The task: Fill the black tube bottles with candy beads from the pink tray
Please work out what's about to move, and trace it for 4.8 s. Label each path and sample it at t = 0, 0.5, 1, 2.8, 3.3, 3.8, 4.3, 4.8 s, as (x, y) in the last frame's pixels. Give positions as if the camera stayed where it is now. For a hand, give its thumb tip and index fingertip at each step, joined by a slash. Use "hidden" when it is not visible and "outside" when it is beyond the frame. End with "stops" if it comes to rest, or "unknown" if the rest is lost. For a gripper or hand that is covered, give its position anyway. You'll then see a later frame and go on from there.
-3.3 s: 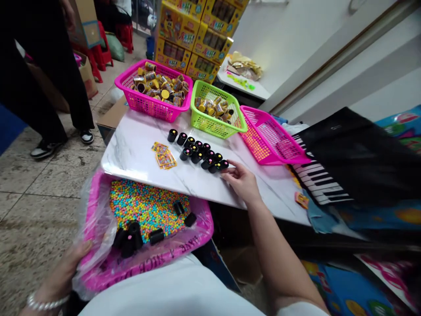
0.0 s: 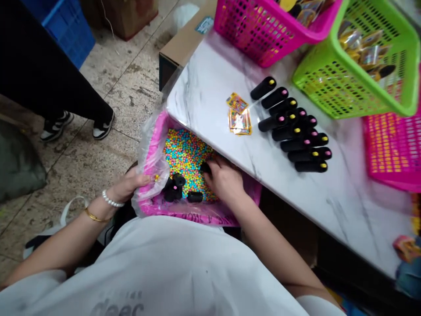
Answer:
black tube bottle: (205, 168) (200, 173) (204, 170) (289, 191) (313, 171) (315, 152) (322, 165) (322, 165)
black tube bottle: (195, 197) (195, 197) (195, 197) (195, 197) (195, 197) (195, 197) (197, 197) (202, 186)
pink tray of candy beads: (194, 174) (186, 168) (186, 166) hidden hidden hidden (199, 174) (194, 173)
right hand: (207, 173)/(206, 164) (206, 180)/(206, 164) (202, 176)/(203, 167) (284, 197)/(294, 187) (295, 162)/(348, 154) (298, 149)/(348, 142) (199, 201)/(192, 193) (210, 190)/(199, 184)

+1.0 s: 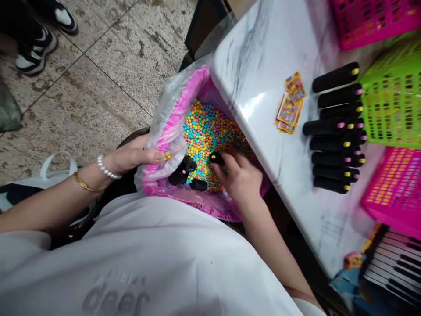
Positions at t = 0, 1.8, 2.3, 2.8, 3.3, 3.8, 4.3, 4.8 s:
black tube bottle: (216, 158) (309, 204) (328, 185) (339, 167) (346, 183) stops
black tube bottle: (199, 185) (199, 185) (199, 185) (199, 185) (201, 184) (209, 174) (213, 169) (231, 179)
pink tray of candy beads: (205, 151) hidden hidden hidden (217, 164) (212, 162) (215, 163) (215, 165)
right hand: (212, 164)/(215, 154) (303, 208)/(317, 201) (318, 174)/(371, 177) (327, 160)/(379, 165) (203, 189)/(197, 180) (216, 181)/(207, 172) (209, 174)/(209, 162) (225, 186)/(226, 172)

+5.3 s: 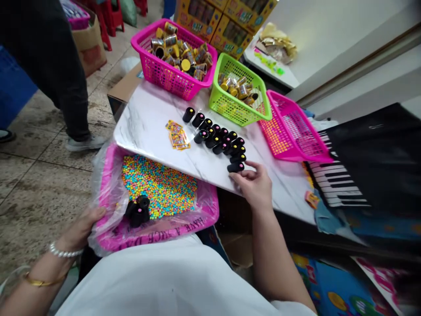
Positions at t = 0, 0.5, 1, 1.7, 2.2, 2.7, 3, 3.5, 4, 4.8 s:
black tube bottle: (144, 202) (144, 202) (174, 196) (190, 190) (223, 160) stops
black tube bottle: hidden hidden (132, 218) (132, 218) (132, 218) (151, 206) (160, 200) (174, 192) (170, 195) (193, 190)
pink tray of candy beads: (155, 197) (155, 193) (151, 191) (154, 193) (153, 196) (152, 191) (151, 190) (153, 193) stops
left hand: (110, 207)/(116, 203) (111, 208)/(123, 198) (110, 209)/(122, 199) (111, 209)/(118, 200) (111, 206)/(117, 201) (107, 209)/(119, 201) (108, 210)/(120, 198) (110, 208)/(120, 196) (109, 207)/(120, 196) (110, 208)/(117, 202)
right hand: (231, 172)/(243, 166) (154, 207)/(143, 199) (175, 199)/(173, 195) (188, 194)/(191, 184) (223, 164)/(229, 180) (133, 225)/(131, 214) (153, 210)/(144, 207) (170, 195)/(168, 186) (169, 201)/(168, 190) (192, 197)/(194, 184)

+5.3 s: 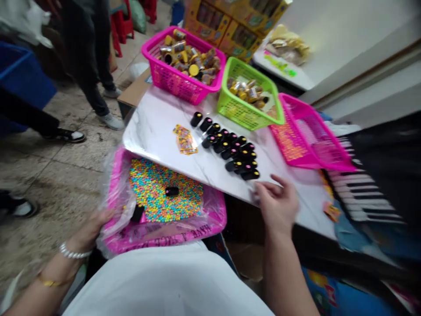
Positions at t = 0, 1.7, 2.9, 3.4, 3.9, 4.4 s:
black tube bottle: (172, 190) (245, 180) (241, 176) stops
black tube bottle: (137, 214) (137, 214) (141, 212) (174, 199) (177, 195) (176, 202)
pink tray of candy beads: (163, 199) hidden (158, 194) (153, 195) (159, 195) (156, 194)
right hand: (255, 184)/(269, 177) (244, 188)/(258, 183) (125, 223)/(126, 213) (179, 201)/(171, 191) (178, 201)/(172, 191) (178, 210)/(178, 190)

